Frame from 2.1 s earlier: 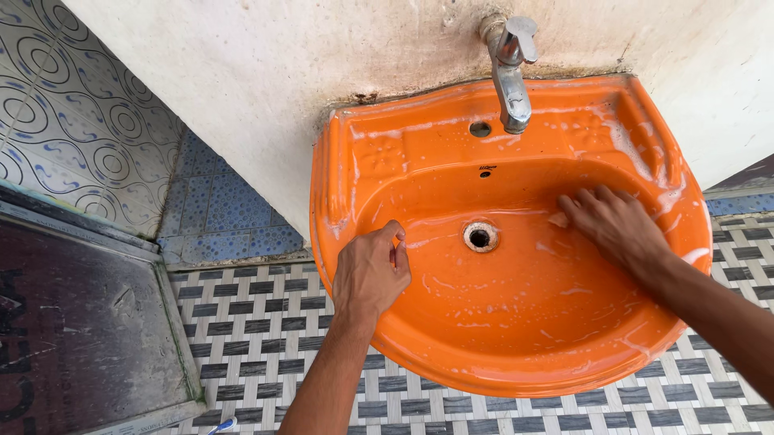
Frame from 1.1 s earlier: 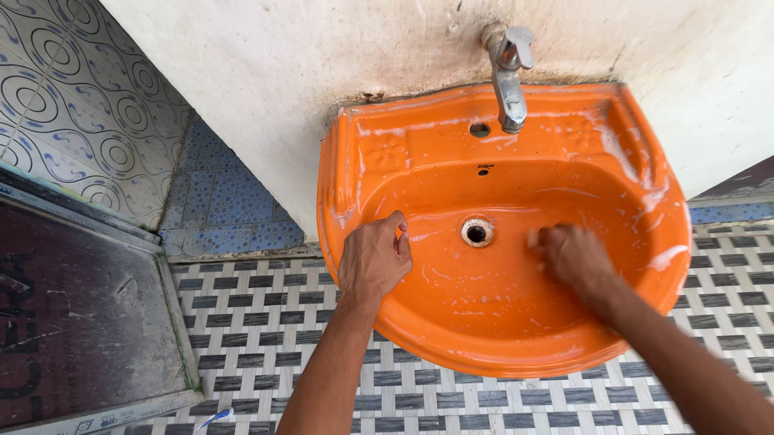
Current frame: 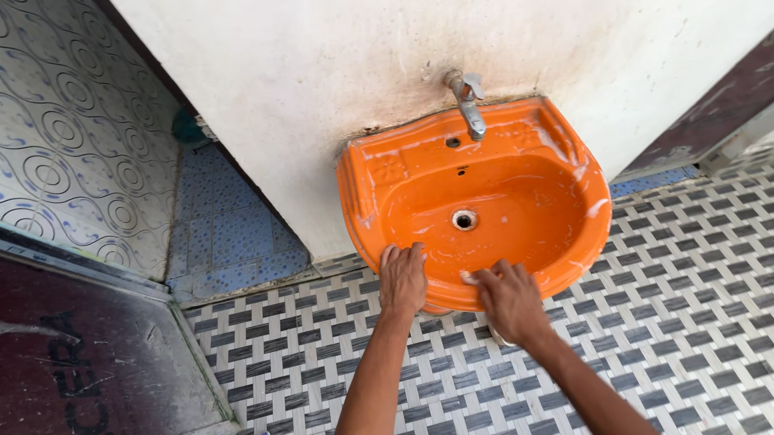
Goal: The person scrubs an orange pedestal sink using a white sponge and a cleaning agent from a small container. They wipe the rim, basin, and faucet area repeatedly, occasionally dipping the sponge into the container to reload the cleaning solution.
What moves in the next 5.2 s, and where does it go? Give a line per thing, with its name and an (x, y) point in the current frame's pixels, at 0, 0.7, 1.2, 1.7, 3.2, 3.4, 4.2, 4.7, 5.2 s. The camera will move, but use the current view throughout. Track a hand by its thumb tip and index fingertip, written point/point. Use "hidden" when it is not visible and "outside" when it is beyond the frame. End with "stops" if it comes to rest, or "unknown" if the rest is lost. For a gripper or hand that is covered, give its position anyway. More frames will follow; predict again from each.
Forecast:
small whitish sponge: (469, 278) (448, 282) (454, 279) (562, 255) (569, 250) (570, 235) (535, 227) (517, 222) (492, 225)
left hand: (420, 258)/(419, 246) (422, 257)/(422, 251) (440, 274)/(424, 269) (505, 281)/(488, 291) (489, 277)/(466, 272) (481, 276)/(468, 275) (479, 266)/(463, 257) (432, 257)/(419, 244) (418, 243)/(417, 237)
right hand: (482, 288)/(478, 277) (457, 290)/(454, 282) (465, 288)/(463, 280) (579, 262)/(572, 254) (578, 247)/(579, 251) (581, 228)/(576, 228) (469, 283)/(458, 282) (520, 226)/(528, 226) (430, 270)/(422, 256)

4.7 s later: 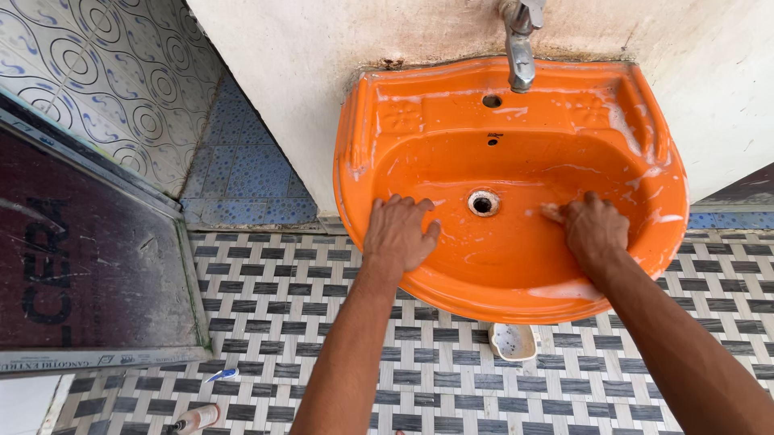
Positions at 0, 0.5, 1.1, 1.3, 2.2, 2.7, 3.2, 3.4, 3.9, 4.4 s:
small whitish sponge: (551, 213) (521, 209) (489, 204) (525, 215) (500, 281) (614, 266) (539, 296) (486, 294) (390, 235) (419, 251)
left hand: (435, 226)/(426, 208) (423, 206)/(425, 199) (416, 212)/(424, 195) (409, 210)/(416, 194) (472, 235)/(461, 237) (531, 274)/(510, 279) (528, 301)/(511, 290) (473, 300)/(469, 266) (383, 246)/(391, 213) (415, 255)/(416, 232)
right hand: (554, 217)/(564, 220) (438, 242)/(434, 225) (508, 224)/(502, 200) (533, 230)/(536, 223) (490, 294)/(487, 279) (629, 284)/(621, 265) (544, 326)/(536, 292) (487, 326)/(481, 292) (384, 259)/(388, 236) (414, 274)/(416, 253)

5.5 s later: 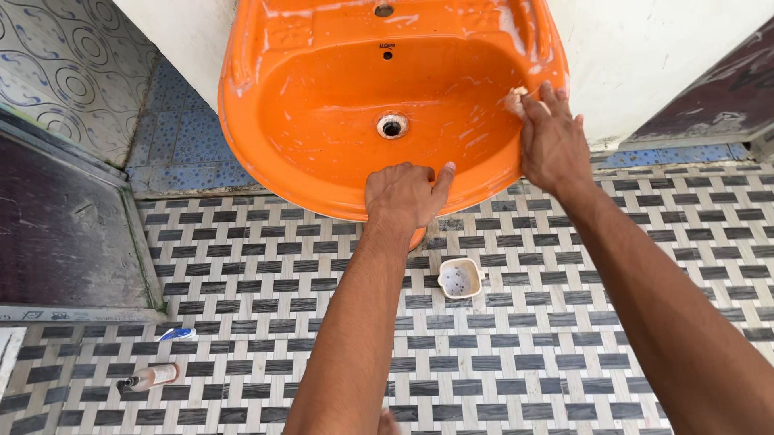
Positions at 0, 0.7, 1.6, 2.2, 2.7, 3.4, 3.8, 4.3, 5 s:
small whitish sponge: (518, 101) (481, 60) (425, 111) (378, 92) (444, 102) (386, 101) (377, 107) (440, 107) (375, 107)
left hand: (449, 168)/(427, 198) (472, 181)/(421, 186) (436, 185)/(378, 150) (418, 177)/(365, 122) (413, 177)/(361, 118) stops
right hand: (527, 119)/(526, 97) (503, 72)/(485, 64) (458, 113)/(450, 107) (378, 123)/(373, 113) (463, 108)/(461, 105) (411, 107)/(397, 98) (402, 110)/(398, 106) (452, 110)/(455, 111) (393, 109)/(390, 104)

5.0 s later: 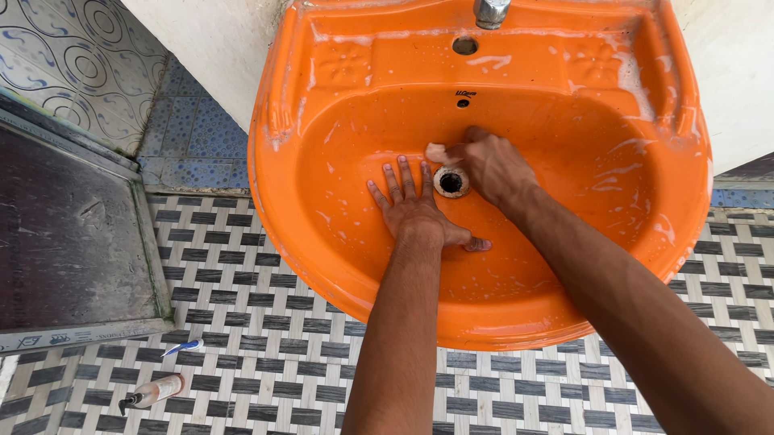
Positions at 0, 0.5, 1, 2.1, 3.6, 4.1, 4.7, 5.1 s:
small whitish sponge: (438, 153) (477, 169) (416, 161) (446, 267) (266, 131) (263, 152) (279, 114) (264, 129)
left hand: (479, 256)/(425, 166) (478, 257)/(423, 164) (389, 238)/(371, 184) (378, 254)/(370, 252) (279, 138)/(272, 79) (276, 133)/(278, 78) (272, 142)/(272, 73) (271, 147)/(275, 72)
right hand: (462, 159)/(456, 151) (483, 183)/(493, 181) (433, 176)/(421, 165) (446, 271)/(454, 260) (280, 126)/(281, 121) (280, 167)/(282, 165) (283, 118)/(298, 116) (280, 142)/(280, 141)

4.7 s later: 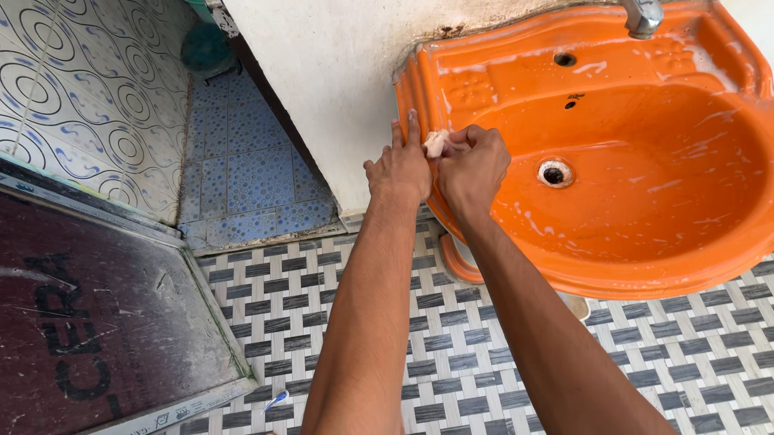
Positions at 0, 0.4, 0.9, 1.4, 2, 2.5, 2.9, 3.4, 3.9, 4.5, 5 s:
small whitish sponge: (437, 143) (434, 156) (435, 152) (434, 165) (439, 218) (404, 164) (425, 181) (458, 255) (442, 209) (424, 158) (576, 256)
left hand: (417, 170)/(409, 111) (416, 175)/(412, 109) (410, 181)/(414, 112) (420, 172)/(413, 116) (423, 219)/(416, 155) (409, 242)/(405, 172) (405, 232)/(404, 161) (406, 234)/(415, 170) (407, 245)/(409, 174) (408, 234)/(421, 163) (539, 262)/(552, 223)
right hand: (441, 145)/(456, 141) (451, 165)/(451, 164) (456, 159)/(458, 151) (452, 168)/(453, 166) (459, 215)/(453, 214) (419, 154)/(423, 156) (441, 191)/(445, 191) (480, 259)/(488, 256) (422, 178)/(427, 178) (430, 172)/(442, 174) (568, 255)/(577, 250)

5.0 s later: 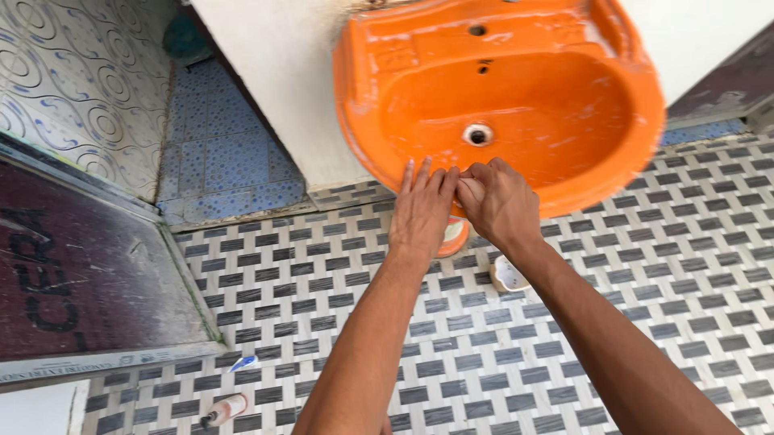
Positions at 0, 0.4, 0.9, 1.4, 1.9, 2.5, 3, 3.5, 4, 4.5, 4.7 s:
small whitish sponge: (466, 185) (584, 162) (637, 91) (621, 47) (623, 53) (606, 46) (578, 11) (559, 6) (490, 33) (551, 31) (584, 34)
left hand: (445, 198)/(454, 163) (575, 219)/(523, 178) (608, 194)/(533, 191) (600, 203)/(526, 179) (608, 199)/(531, 175) (603, 202)/(535, 186) (598, 194)/(535, 181) (596, 195)/(533, 180) (601, 194)/(535, 177) (597, 172)/(537, 172) (588, 167)/(530, 171)
right hand: (457, 183)/(468, 181) (596, 171)/(601, 168) (654, 90)/(664, 84) (637, 36)/(646, 34) (633, 59)/(642, 58) (618, 45)/(622, 41) (586, 12)/outside (569, 7)/(572, 3) (490, 35)/(491, 21) (553, 50)/(546, 29) (588, 61)/(582, 40)

